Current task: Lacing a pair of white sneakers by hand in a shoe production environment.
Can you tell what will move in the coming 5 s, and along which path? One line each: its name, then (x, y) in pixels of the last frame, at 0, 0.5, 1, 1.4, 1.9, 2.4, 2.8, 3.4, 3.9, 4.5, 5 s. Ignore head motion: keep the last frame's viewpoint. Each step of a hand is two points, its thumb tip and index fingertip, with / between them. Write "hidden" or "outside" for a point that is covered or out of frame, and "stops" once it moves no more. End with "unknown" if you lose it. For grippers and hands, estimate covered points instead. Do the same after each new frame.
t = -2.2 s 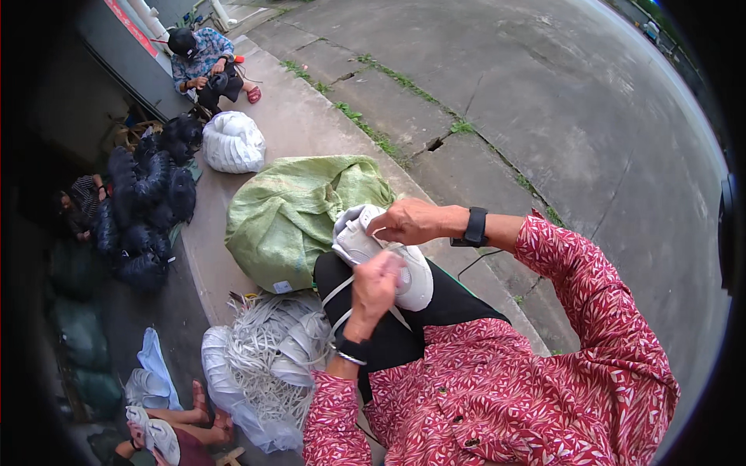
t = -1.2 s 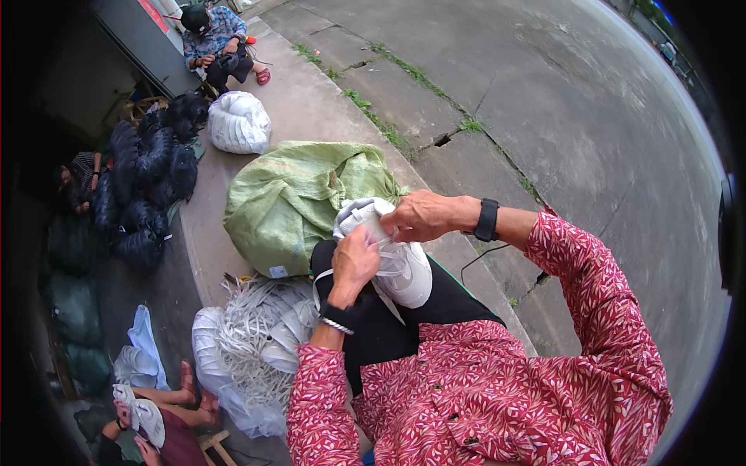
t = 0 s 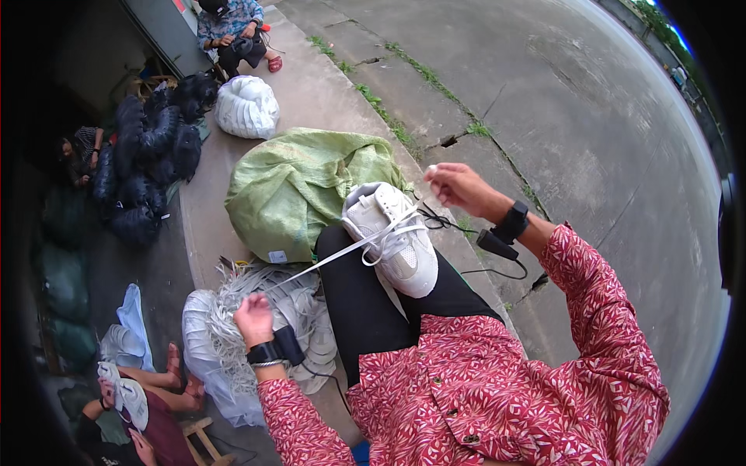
white shoelace: (385, 235) (369, 245) (375, 239) (380, 232) (382, 233) (383, 234) (375, 239) (372, 240) (374, 236) (390, 232) (389, 233)
left hand: (240, 302)/(244, 301) (298, 298)/(295, 293) (354, 265)/(353, 266) (360, 250)/(355, 246) (367, 250)/(363, 250) (353, 247)/(345, 242) (355, 253)/(349, 255) (340, 253)/(331, 265) (292, 255)/(294, 247) (338, 231)/(336, 226) (351, 235)/(350, 232)
right hand: (430, 172)/(426, 181) (387, 236)/(388, 225) (395, 219)/(408, 208) (416, 193)/(429, 190) (411, 195)/(423, 197) (430, 174)/(436, 178) (395, 235)/(399, 229) (390, 225)/(398, 228) (411, 192)/(413, 202) (577, 146)/(574, 148) (577, 162)/(573, 161)

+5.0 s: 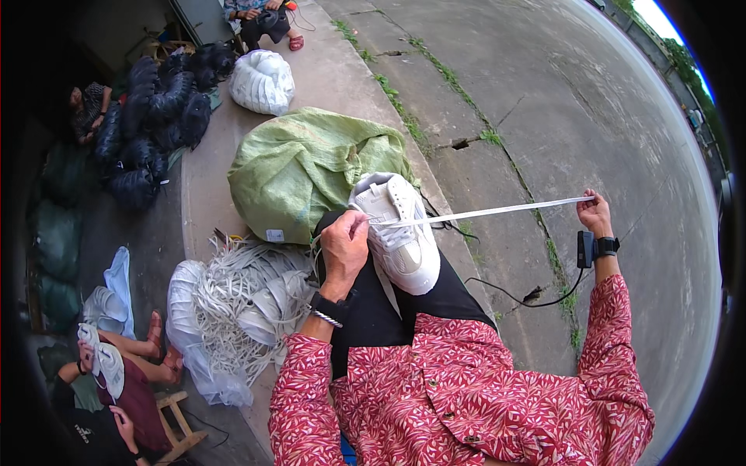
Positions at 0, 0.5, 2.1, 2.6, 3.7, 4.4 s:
left hand: (366, 220)/(364, 217) (364, 241)/(362, 240) (360, 232)/(357, 235) (361, 235)/(363, 220) stops
right hand: (592, 189)/(589, 187) (592, 206)/(590, 205) (425, 210)/(420, 222) (410, 210)/(416, 217) (404, 213)/(411, 208) (394, 210)/(393, 204)

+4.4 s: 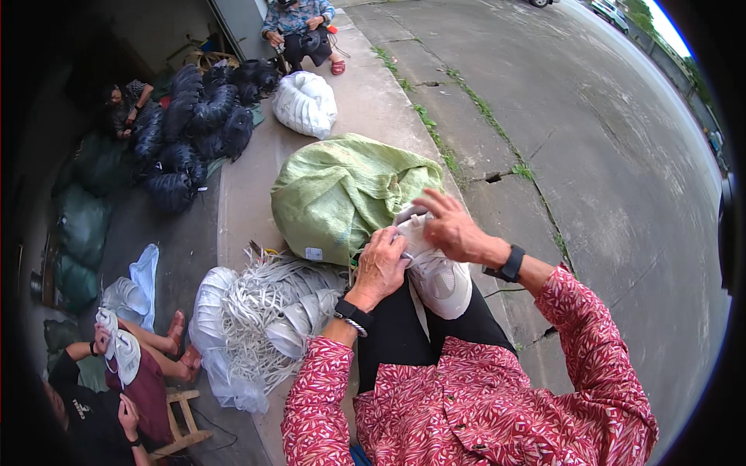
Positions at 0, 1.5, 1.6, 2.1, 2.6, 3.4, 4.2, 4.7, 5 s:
left hand: (405, 260)/(402, 247) (431, 237)/(435, 234) (435, 238)/(438, 235) (390, 249)/(388, 249) (412, 241)/(410, 244) (417, 247)/(407, 246) (417, 248)/(407, 245) (418, 250)/(413, 243) (418, 248)/(414, 244)
right hand: (432, 238)/(431, 232) (451, 239)/(446, 226) (452, 240)/(448, 229) (448, 240)/(449, 232) (420, 245)/(420, 241) (438, 236)/(433, 229) (437, 240)/(437, 233) (437, 243)/(437, 235) (431, 245)/(430, 239)

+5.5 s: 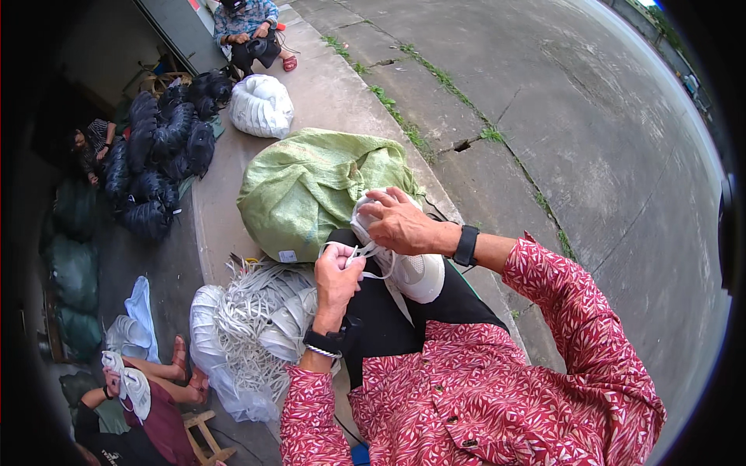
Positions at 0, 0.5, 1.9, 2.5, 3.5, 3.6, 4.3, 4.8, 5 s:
white sneaker: (404, 256) (399, 236) (402, 248) stops
white shoelace: (371, 253) (385, 244) (399, 247) (399, 247) (396, 248) (395, 248) (389, 246) (395, 240) (393, 237)
left hand: (361, 258)/(357, 258) (397, 261)/(404, 258) (380, 237)/(375, 234) (380, 235)/(374, 235) (380, 236)/(376, 233) (380, 236)/(376, 234) (374, 238)/(373, 232) (369, 249)/(362, 251) (357, 258)/(351, 260)
right hand: (382, 239)/(381, 235) (347, 305)/(338, 296) (392, 220)/(386, 200) (401, 227)/(387, 207) (403, 227)/(402, 218) (403, 227)/(402, 217) (405, 214)/(407, 209) (414, 188)/(412, 194) (488, 128)/(490, 130)

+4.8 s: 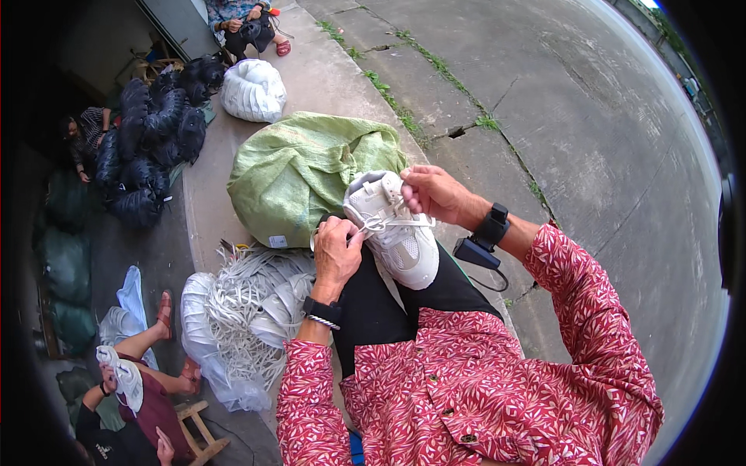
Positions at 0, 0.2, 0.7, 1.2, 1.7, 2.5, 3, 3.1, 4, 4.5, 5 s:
left hand: (361, 234)/(353, 235) (348, 243)/(342, 245) (269, 265)/(264, 265) (365, 235)/(361, 233) (363, 236)/(359, 238) (353, 232)/(361, 232) (361, 237)/(366, 233) (361, 237)/(366, 233) (388, 221)/(389, 218) (353, 229)/(353, 236) (308, 233)/(312, 246)
right hand: (408, 171)/(406, 177) (484, 113)/(486, 115) (549, 138)/(547, 139) (413, 208)/(408, 205) (407, 214)/(401, 206) (414, 204)/(408, 202) (438, 171)/(438, 166) (434, 170)/(433, 164) (408, 215)/(403, 210) (406, 211)/(407, 211) (401, 217)/(402, 210)

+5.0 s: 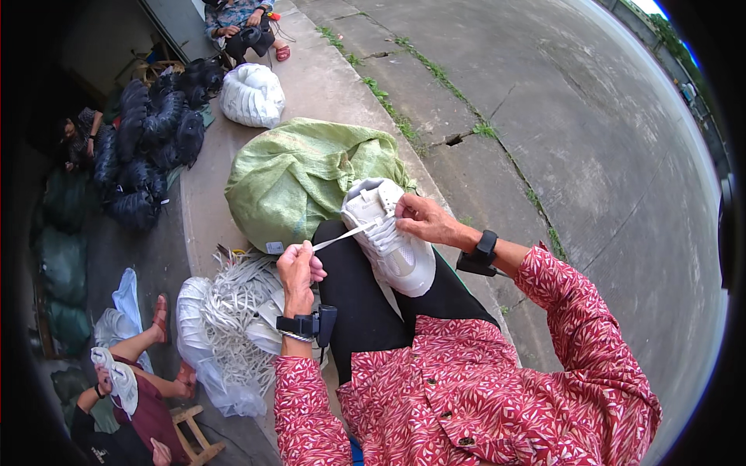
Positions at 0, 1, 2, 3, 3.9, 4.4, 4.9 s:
left hand: (305, 241)/(309, 254) (364, 229)/(357, 221) (369, 226)/(359, 225) (335, 244)/(327, 249) (325, 238)/(338, 232) (238, 327)/(240, 331) (256, 335)/(259, 334)
right hand: (399, 225)/(399, 219) (391, 218)/(389, 209) (390, 218)/(390, 210) (424, 189)/(416, 184) (399, 207)/(393, 194) (388, 197)/(384, 190) (371, 227)/(368, 226)

